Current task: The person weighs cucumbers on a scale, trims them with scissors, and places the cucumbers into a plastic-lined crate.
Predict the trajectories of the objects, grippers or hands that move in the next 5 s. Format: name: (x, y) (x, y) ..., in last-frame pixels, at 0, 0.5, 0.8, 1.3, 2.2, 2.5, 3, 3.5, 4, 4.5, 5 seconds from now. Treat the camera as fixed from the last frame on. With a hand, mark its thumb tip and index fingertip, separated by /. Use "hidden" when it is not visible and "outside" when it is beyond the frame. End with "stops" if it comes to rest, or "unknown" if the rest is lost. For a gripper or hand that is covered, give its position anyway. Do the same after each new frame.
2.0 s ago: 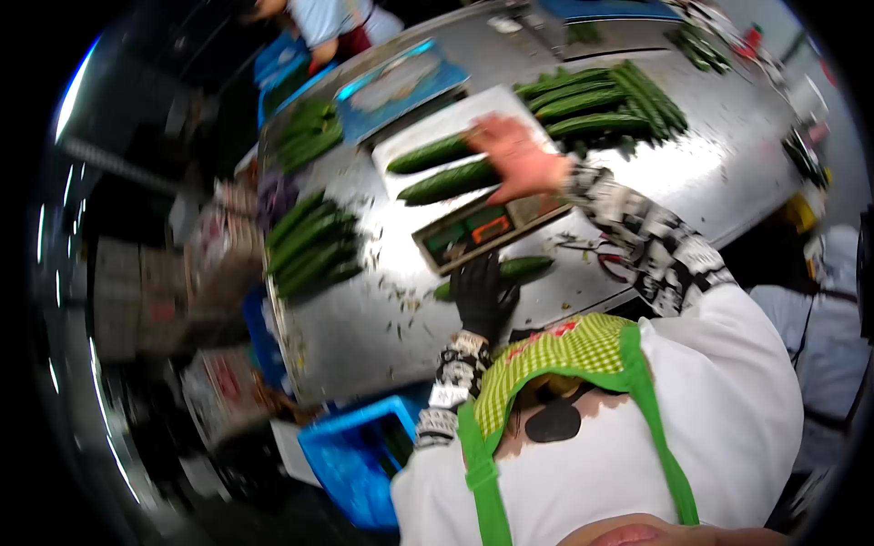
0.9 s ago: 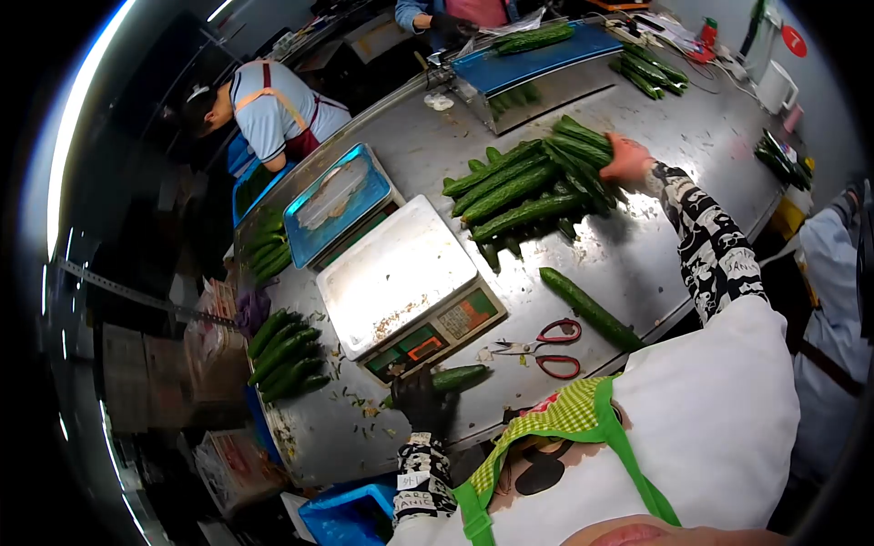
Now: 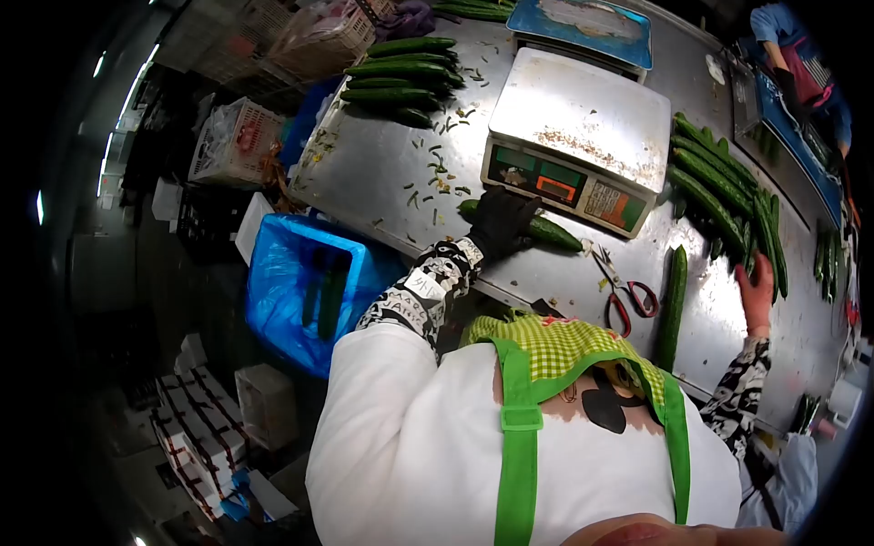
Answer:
dark green cucumber: (522, 225) (409, 154) (380, 106) (382, 109) (382, 135) (463, 114) (571, 117) (557, 121) (557, 121) (561, 123) (674, 180)
slender green cucumber: hidden hidden hidden (392, 92) (378, 111) (466, 88) (574, 97) (566, 95) (566, 95) (568, 98) (695, 159)
left hand: (530, 245)/(539, 203) (410, 164)/(414, 133) (364, 121)/(372, 86) (375, 119)/(371, 85) (384, 143)/(378, 98) (459, 123)/(480, 70) (564, 134)/(596, 95) (474, 74)/(459, 43) (443, 196)/(417, 169) (449, 211)/(421, 181) (441, 212)/(416, 179)
right hand: (743, 268)/(757, 253) (657, 317)/(674, 302) (654, 324)/(670, 315) (662, 331)/(684, 323) (660, 330)/(681, 321) (657, 328)/(680, 320) (655, 328)/(680, 318) (661, 324)/(687, 318) (622, 187)/(652, 128) (564, 137)/(563, 83) (681, 193)/(710, 145)

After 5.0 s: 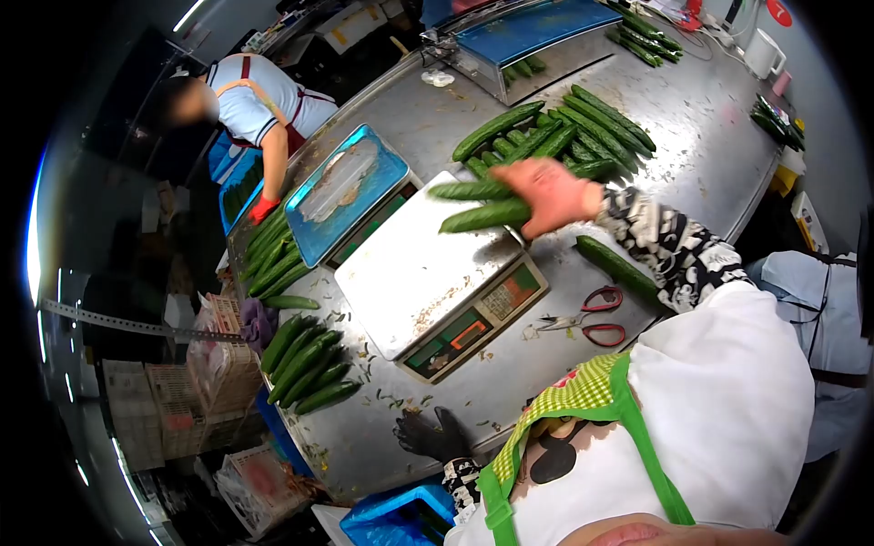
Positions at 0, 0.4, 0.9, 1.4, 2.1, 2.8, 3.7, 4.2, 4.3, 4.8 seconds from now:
dark green cucumber: (516, 210) (657, 108) (627, 104) (618, 119) stops
slender green cucumber: (505, 188) (646, 113) (615, 110) (608, 127) (606, 131) stops
long green cucumber: (621, 272) (621, 272) (621, 272) (621, 272) (621, 272) (621, 272) (488, 262) (384, 271) (383, 276) (393, 268)
left hand: (440, 411)/(404, 413) (436, 416)/(402, 418) (431, 416)/(401, 415) (430, 418)/(400, 417) (430, 416)/(398, 417) (422, 416)/(384, 421) (304, 382)/(271, 368) (292, 385)/(282, 372) (297, 391)/(292, 381) (286, 386)/(269, 380)
right hand: (527, 226)/(498, 167) (647, 126)/(659, 101) (620, 108)/(628, 93) (573, 97)/(567, 82) (516, 142)/(492, 141) (579, 204)/(567, 183) (500, 282)/(486, 248) (385, 287)/(363, 263) (387, 293)/(366, 265) (353, 303)/(332, 272)

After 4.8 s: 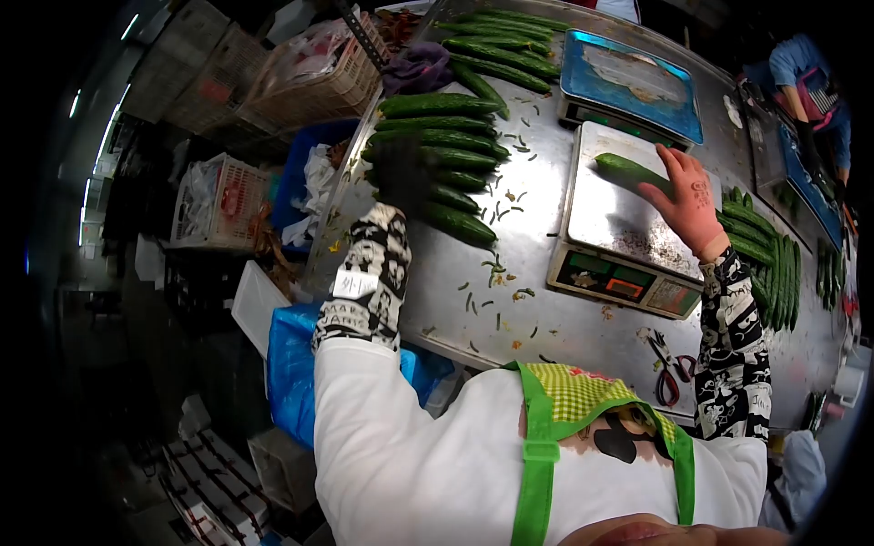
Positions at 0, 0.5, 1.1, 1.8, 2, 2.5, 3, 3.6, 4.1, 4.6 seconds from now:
long green cucumber: (655, 186) (655, 186) (655, 186) (655, 186) (655, 186) (655, 186) (672, 192) (747, 243) (807, 283) (781, 284)
thick green cucumber: (437, 141) (437, 141) (428, 124) (662, 221) (663, 223) (663, 223) (670, 217) (750, 265) (802, 292) (770, 289)
left hand: (434, 155)/(417, 132) (391, 117)/(379, 111) (375, 132)/(374, 112) (614, 215)/(618, 178) (605, 214)/(601, 175) (504, 282)/(482, 264) (529, 303)/(500, 277) (527, 299)/(500, 277) (542, 298)/(517, 275) (517, 285)/(491, 263)
right hand: (645, 187)/(658, 145) (526, 134)/(533, 121) (476, 126)/(481, 134) (709, 247)/(713, 239) (713, 259)/(720, 247) (683, 242)/(714, 184) (661, 231)/(667, 179) (749, 277)/(758, 231) (802, 300)/(809, 276) (788, 303)/(795, 267)

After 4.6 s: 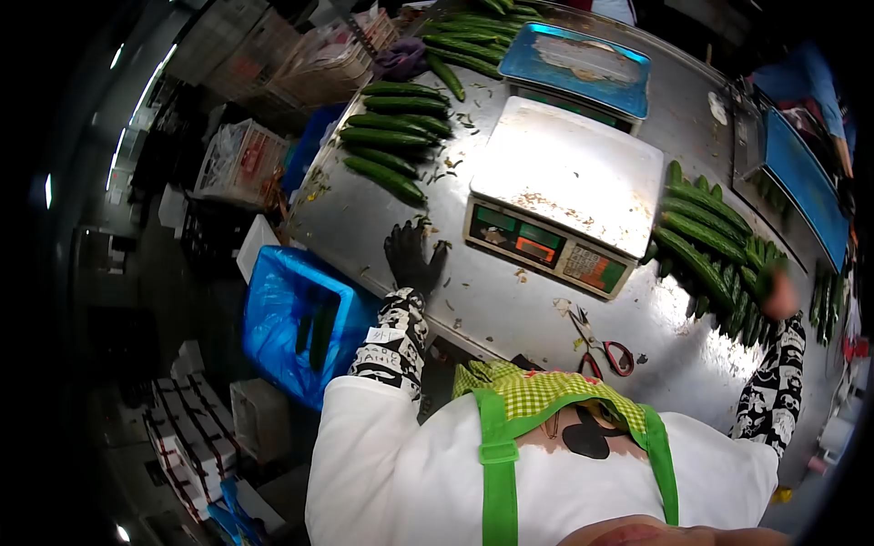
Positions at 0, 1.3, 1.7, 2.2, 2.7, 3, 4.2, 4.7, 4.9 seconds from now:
pair of green cucumbers: (382, 147) (370, 134) (346, 152) (436, 220) (480, 240) (503, 225) (585, 171) stops
left hand: (465, 261)/(440, 239) (436, 234)/(409, 208) (412, 228)/(408, 212) (384, 202)/(393, 207) (385, 209)/(405, 231) (390, 207)/(400, 226) (377, 216)/(367, 211) (376, 142)/(365, 124) (395, 113)/(389, 93)
right hand: (784, 289)/(787, 248) (382, 141)/(384, 118) (368, 173)/(375, 141) (462, 254)/(451, 188) (500, 280)/(490, 212) (523, 267)/(513, 196) (590, 178)/(621, 148) (524, 265)/(536, 228) (511, 266)/(522, 229)

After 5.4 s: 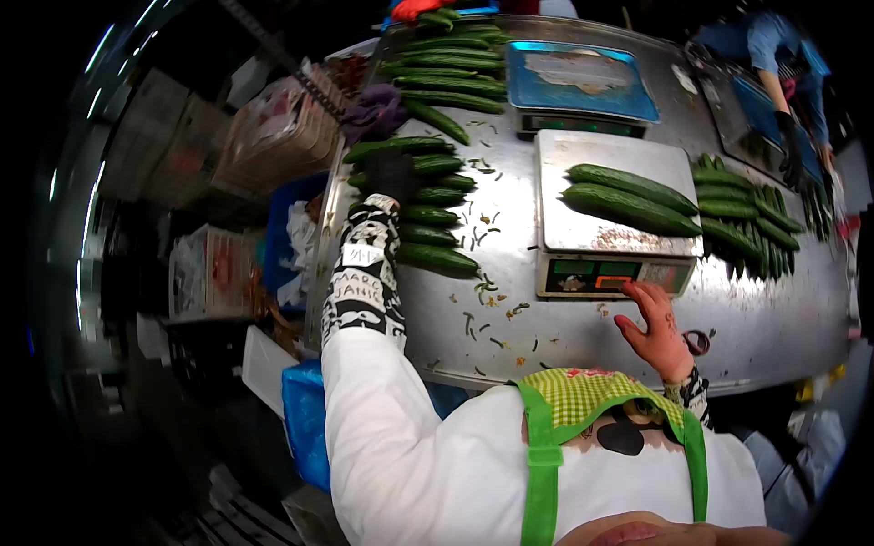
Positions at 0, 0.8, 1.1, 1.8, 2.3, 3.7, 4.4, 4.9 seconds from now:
pair of green cucumbers: (631, 199) (631, 199) (631, 199) (631, 199) (631, 199) (780, 224) (771, 228) (775, 264)
green cucumber with yellow blossom tip: (407, 167) (524, 332) (514, 333) (499, 326) stops
left hand: (414, 187)/(403, 160) (535, 340)/(542, 323) (539, 348)/(539, 324) (547, 348)/(537, 313) (550, 344)/(539, 312) (547, 346)/(537, 314) (538, 338)/(527, 309) (494, 324)/(496, 305)
right hand: (623, 320)/(628, 286) (652, 242)/(665, 185) (598, 298)/(597, 248) (690, 272)/(696, 258) (695, 259)/(702, 245) (778, 242)/(784, 202) (784, 238)/(780, 201) (668, 307)/(657, 283)

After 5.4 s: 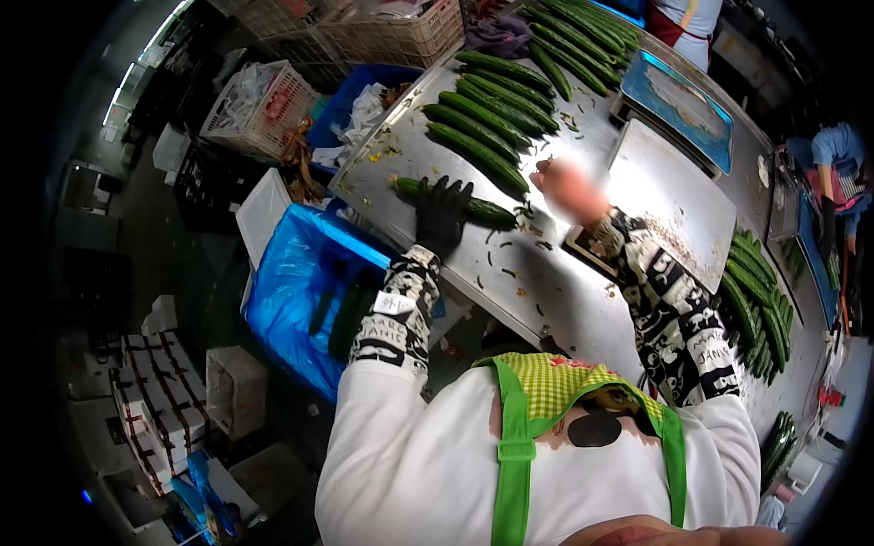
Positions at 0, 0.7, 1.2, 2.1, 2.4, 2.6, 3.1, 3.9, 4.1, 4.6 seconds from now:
green cucumber with yellow blossom tip: (456, 203) (456, 203) (451, 209) (471, 211) (487, 238) (507, 250) (680, 213) stops
dark green cucumber: (478, 158) (466, 148) (454, 188) (467, 186) (487, 213) (513, 223) (690, 200) stops
left hand: (463, 215)/(472, 186) (462, 215)/(463, 180) (401, 193)/(389, 182) (377, 164)/(378, 166) (417, 175)/(414, 195) (416, 171)/(423, 190) (449, 212)/(426, 187) (519, 252)/(492, 217) (518, 255)/(497, 227) (518, 251)/(502, 231)
right hand: (534, 176)/(544, 174) (471, 146)/(507, 155) (484, 215)/(502, 201) (489, 200)/(500, 188) (508, 279)/(511, 236) (545, 286)/(552, 224) (697, 243)/(712, 204) (697, 222)/(724, 179) (683, 236)/(703, 185) (681, 232)/(695, 200)

